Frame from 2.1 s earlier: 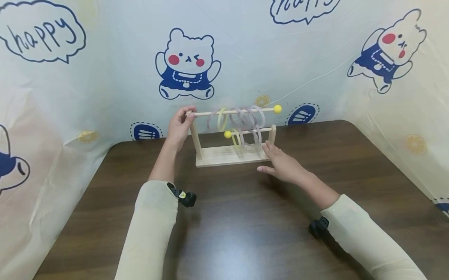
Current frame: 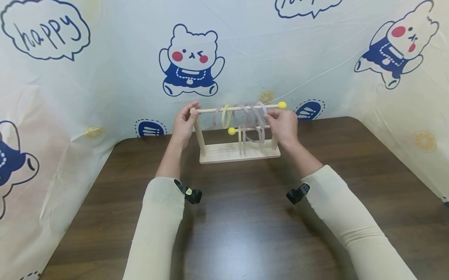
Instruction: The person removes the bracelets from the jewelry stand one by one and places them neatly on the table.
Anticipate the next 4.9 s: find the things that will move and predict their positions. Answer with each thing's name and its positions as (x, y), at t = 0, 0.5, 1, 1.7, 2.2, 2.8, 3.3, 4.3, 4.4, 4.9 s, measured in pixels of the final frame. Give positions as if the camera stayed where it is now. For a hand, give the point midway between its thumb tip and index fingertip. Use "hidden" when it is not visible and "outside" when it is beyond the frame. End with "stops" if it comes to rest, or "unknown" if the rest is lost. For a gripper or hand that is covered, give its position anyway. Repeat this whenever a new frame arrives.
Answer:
pale lavender bangle: (261, 114) (262, 114) (267, 111) (273, 107) (278, 107) (286, 107) (292, 106) (280, 105) (277, 106) (263, 116)
right hand: (259, 114) (260, 114) (264, 112) (271, 109) (275, 109) (280, 108) (285, 108) (280, 107) (278, 108) (268, 116)

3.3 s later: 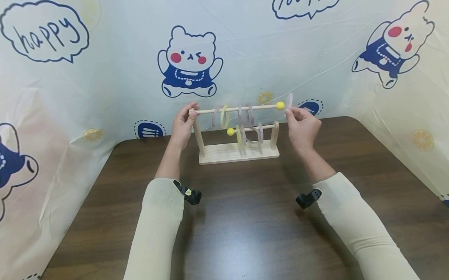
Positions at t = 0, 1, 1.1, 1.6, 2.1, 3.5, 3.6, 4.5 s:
pale lavender bangle: (290, 106) (278, 105) (275, 106) (262, 116) (252, 132) (239, 149) (237, 151) (230, 167)
right hand: (283, 108) (278, 107) (276, 108) (266, 116) (257, 128) (241, 144) (239, 146) (230, 161)

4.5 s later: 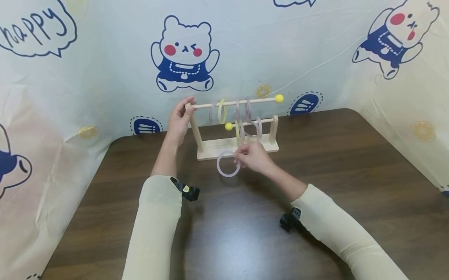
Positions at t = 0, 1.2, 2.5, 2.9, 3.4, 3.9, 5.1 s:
pale lavender bangle: (228, 163) (228, 175) (225, 178) stops
right hand: (228, 157) (226, 168) (227, 173) (227, 173) (230, 161) (239, 135) (241, 111)

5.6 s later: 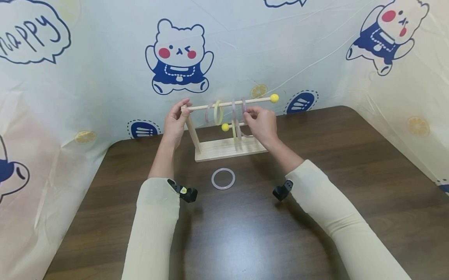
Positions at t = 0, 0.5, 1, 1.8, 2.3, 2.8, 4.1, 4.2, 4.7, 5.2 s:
translucent mauve bangle: (245, 110) (245, 108) (247, 107) (252, 105) (255, 105) (259, 103) (270, 103) (271, 103) (276, 103) (274, 106)
right hand: (238, 112) (239, 112) (242, 110) (246, 109) (249, 109) (253, 106) (268, 101) (269, 101) (275, 101) (277, 105)

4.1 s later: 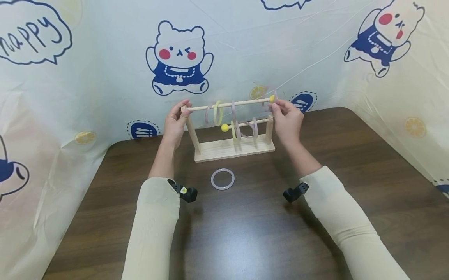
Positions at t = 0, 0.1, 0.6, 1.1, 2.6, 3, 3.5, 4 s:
translucent mauve bangle: (269, 103) (271, 103) (275, 104) (273, 107) (255, 134) (253, 138) (252, 145) (249, 158)
right hand: (267, 101) (268, 102) (274, 102) (276, 106) (260, 131) (258, 136) (256, 142) (251, 153)

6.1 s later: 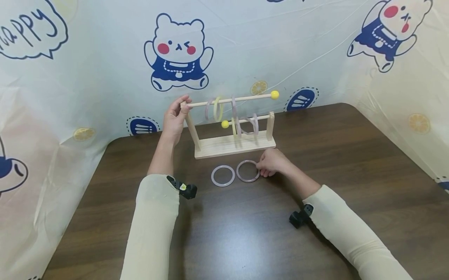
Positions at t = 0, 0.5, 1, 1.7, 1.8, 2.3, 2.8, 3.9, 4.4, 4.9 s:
right hand: (252, 170) (253, 169) (252, 169) (248, 155) (246, 149) (236, 124) (233, 112) (228, 111) stops

